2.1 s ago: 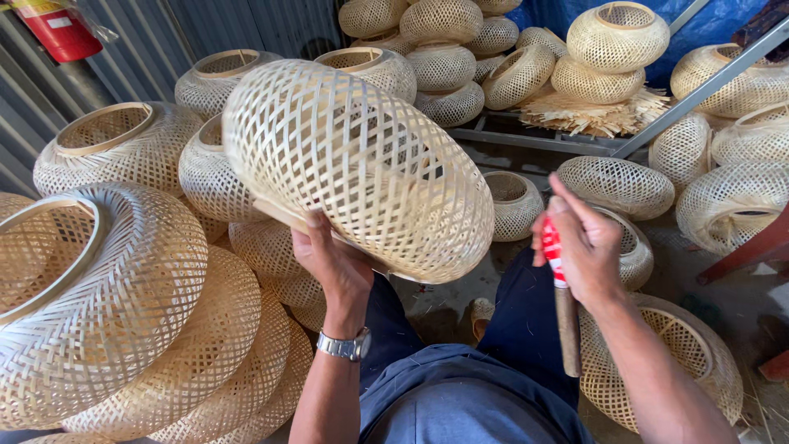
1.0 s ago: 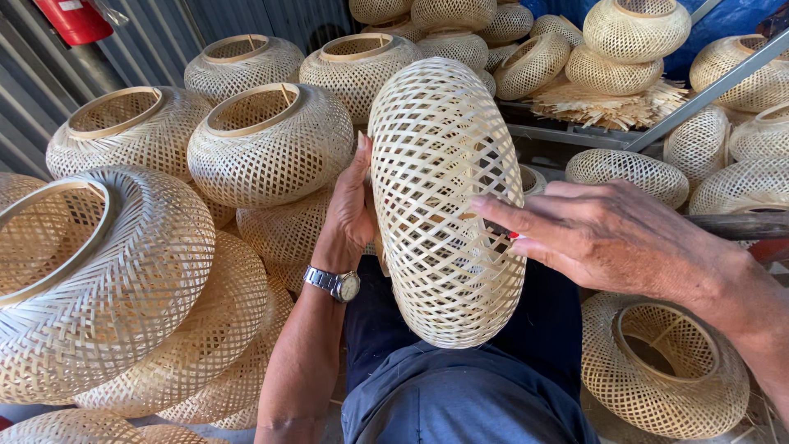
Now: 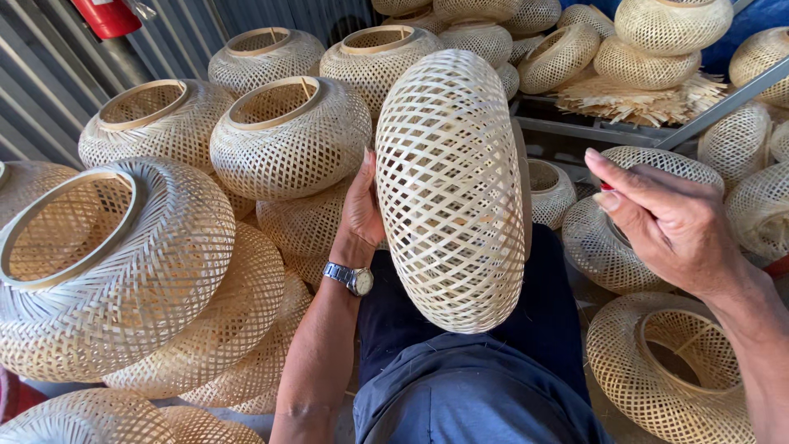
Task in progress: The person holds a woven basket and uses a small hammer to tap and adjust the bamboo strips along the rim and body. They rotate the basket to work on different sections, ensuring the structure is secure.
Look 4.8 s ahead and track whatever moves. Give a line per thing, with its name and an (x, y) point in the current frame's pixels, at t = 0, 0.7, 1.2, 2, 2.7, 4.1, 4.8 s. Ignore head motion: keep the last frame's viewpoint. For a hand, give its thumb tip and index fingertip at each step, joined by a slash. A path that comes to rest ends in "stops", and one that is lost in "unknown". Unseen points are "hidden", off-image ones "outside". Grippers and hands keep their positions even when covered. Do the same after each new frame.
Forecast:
round woven bamboo basket: (451, 191) (459, 184) (466, 214) (465, 216) (475, 221) stops
wooden-handled knife tool with red and white wrap: (672, 222) (572, 264) (587, 285) (648, 270) (660, 262) (694, 267) (715, 239)
left hand: (366, 155)/(391, 146) (394, 191)/(409, 170) (406, 231)/(419, 216) (443, 245)/(436, 222) (451, 249)/(444, 224) (445, 256)/(441, 224) (430, 244)/(435, 218)
right hand: (603, 205)/(595, 166) (515, 250)/(532, 200) (540, 253)/(555, 223) (550, 263)/(534, 192) (554, 263)/(515, 223) (564, 274)/(523, 220) (630, 205)/(631, 150)

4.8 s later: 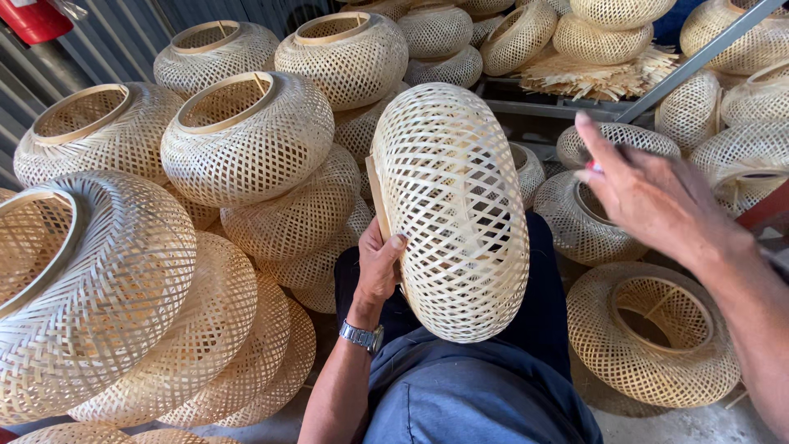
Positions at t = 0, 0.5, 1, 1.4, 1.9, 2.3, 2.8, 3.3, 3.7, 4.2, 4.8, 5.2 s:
round woven bamboo basket: (449, 212) (431, 209) (424, 201) (425, 206) (429, 217) (429, 216) (384, 179) (331, 174) (309, 184) (368, 185) (420, 197) (427, 195)
wooden-handled knife tool with red and white wrap: (672, 210) (628, 252) (634, 235) (640, 227) (622, 238) (581, 261) (547, 307) (528, 305) (512, 295) (548, 278) (556, 256) (559, 244)
left hand: (400, 237)/(405, 209) (415, 230)/(404, 209) (427, 232)/(411, 205) (428, 236)/(413, 209) (411, 229)/(406, 211) (400, 227)/(405, 212) (434, 241)/(404, 218) (445, 250)/(411, 226) (458, 252)/(431, 240) (405, 238)/(373, 215) (376, 224)/(391, 218) (386, 223)/(405, 209)
right hand: (592, 182)/(589, 127) (525, 245)/(500, 170) (513, 249)/(474, 183) (518, 250)/(470, 217) (519, 233)/(490, 217) (520, 243)/(513, 194) (505, 247)/(503, 195) (491, 230)/(488, 186) (486, 224)/(483, 192) (553, 199)/(548, 174) (524, 181)/(513, 175) (522, 170)/(512, 191)

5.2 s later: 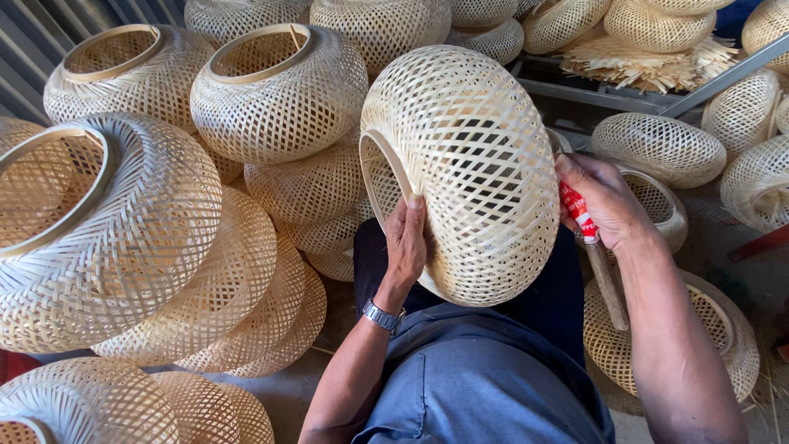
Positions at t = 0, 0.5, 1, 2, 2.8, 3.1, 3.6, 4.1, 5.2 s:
round woven bamboo basket: (459, 175) (466, 190) (467, 189) (473, 189) (462, 175) (461, 180) (448, 185) stops
wooden-handled knife tool with red and white wrap: (592, 241) (595, 246) (598, 249) (635, 276) (640, 292) (640, 257) (603, 267) (565, 274) (629, 253)
left hand: (413, 200)/(432, 188) (433, 224)/(449, 197) (429, 197)/(435, 171) (436, 171)/(439, 172) (417, 163)/(422, 160) (430, 176)/(431, 171) (427, 188)/(425, 187) (428, 193)/(430, 192) (419, 161)/(425, 166)
right hand: (564, 159)/(548, 181) (578, 168)/(558, 184) (573, 170)/(560, 190) (599, 208)/(611, 174) (657, 225)/(640, 207) (611, 235)/(622, 191) (557, 242)/(565, 205) (513, 248)/(521, 192) (549, 230)/(536, 179)

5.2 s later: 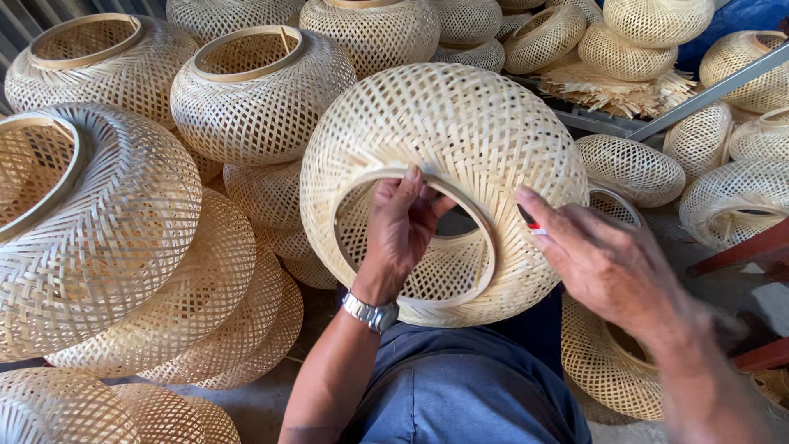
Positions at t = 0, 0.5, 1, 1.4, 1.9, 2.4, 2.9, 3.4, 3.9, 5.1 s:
round woven bamboo basket: (444, 194) (450, 192) (461, 192) (472, 197) (476, 196) (458, 172) (463, 208) (465, 199) (468, 201) (475, 202)
wooden-handled knife tool with red and white wrap: (616, 271) (659, 203) (664, 204) (667, 212) (707, 156) (697, 193) (662, 243) (665, 233) (658, 210) (657, 224)
left hand: (413, 171)/(419, 176) (440, 138)/(454, 147) (451, 139)/(462, 148) (450, 142)/(459, 154) (455, 148)/(464, 157) (451, 170)/(462, 168) (485, 244)/(476, 191) (490, 235)/(487, 190) (501, 237)/(503, 193) (501, 249)/(513, 210)
right hand: (540, 245)/(529, 195) (542, 223)/(496, 175) (550, 230)/(498, 198) (554, 240)/(497, 203) (615, 135)/(598, 95) (622, 173)/(624, 135) (585, 218)/(582, 167) (553, 245)/(529, 196) (550, 245)/(494, 197) (556, 252)/(504, 223)

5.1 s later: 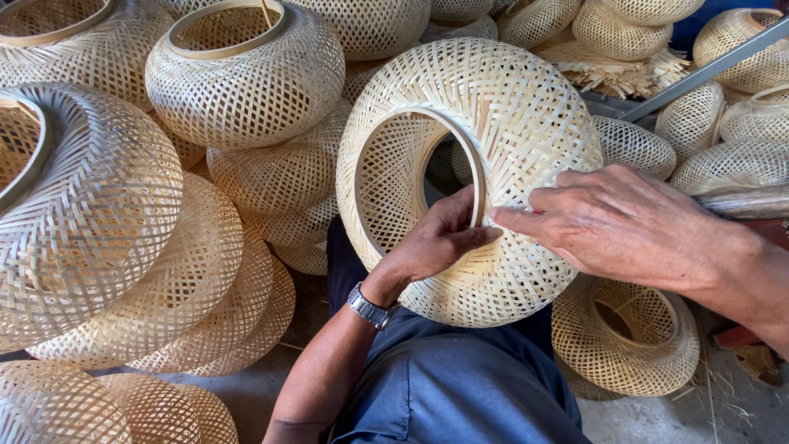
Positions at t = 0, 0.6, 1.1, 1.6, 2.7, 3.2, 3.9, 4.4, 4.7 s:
round woven bamboo basket: (469, 183) (467, 182) (463, 183) (453, 187) (447, 182) (453, 183) stops
wooden-handled knife tool with red and white wrap: (660, 207) (661, 218) (716, 161) (666, 226) (637, 209) (642, 211) (638, 215) (663, 216) (640, 220)
left hand: (496, 233)/(509, 192) (493, 231)/(507, 190) (490, 232)/(501, 199) (475, 208)/(477, 205) (505, 237)/(511, 216) (501, 236)/(508, 225) (498, 238)/(507, 229) (478, 225)/(483, 250) (472, 228)/(483, 246)
right hand: (552, 236)/(499, 205) (532, 234)/(485, 201) (624, 141)/(608, 94) (607, 200)/(617, 165) (526, 240)/(504, 204) (524, 246)/(502, 205) (524, 246)/(501, 209) (580, 198)/(601, 131) (576, 211)/(592, 143)

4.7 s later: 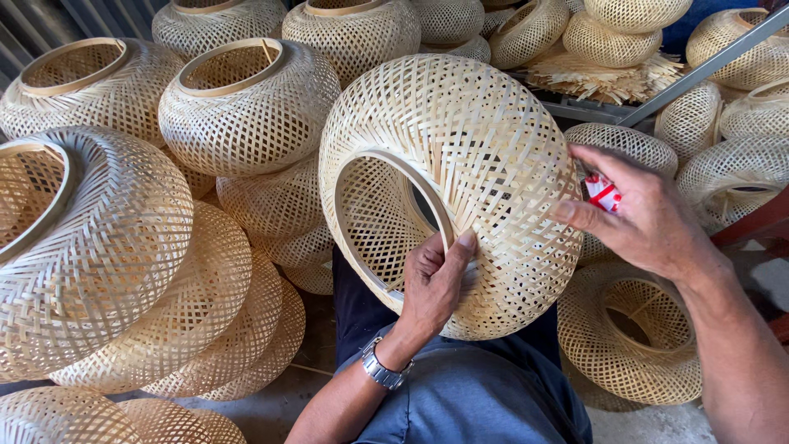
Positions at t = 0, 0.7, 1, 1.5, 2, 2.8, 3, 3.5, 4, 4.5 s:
round woven bamboo basket: (451, 196) (438, 195) (447, 157) (446, 186) (421, 171) (417, 168) (417, 168) (420, 171) (441, 190) (436, 184)
wooden-handled knife tool with red and white wrap: (623, 220) (582, 249) (599, 251) (578, 274) (572, 296) (569, 277) (570, 273) (575, 281) (601, 278) (584, 280)
left hand: (466, 236)/(479, 253) (402, 191)/(416, 178) (403, 193)/(417, 175) (407, 210)/(422, 203) (387, 212)/(387, 195) (359, 214)/(363, 193) (359, 215)/(363, 193) (365, 215)/(368, 194) (379, 211)/(388, 195) (382, 203)/(386, 185)
right hand: (561, 214)/(573, 152) (517, 244)/(535, 173) (543, 216)/(561, 160) (533, 227)/(544, 180) (553, 236)/(542, 208) (509, 253)/(521, 177) (509, 249)/(523, 174) (504, 246)/(501, 197) (527, 254)/(516, 215) (526, 254)/(520, 216)

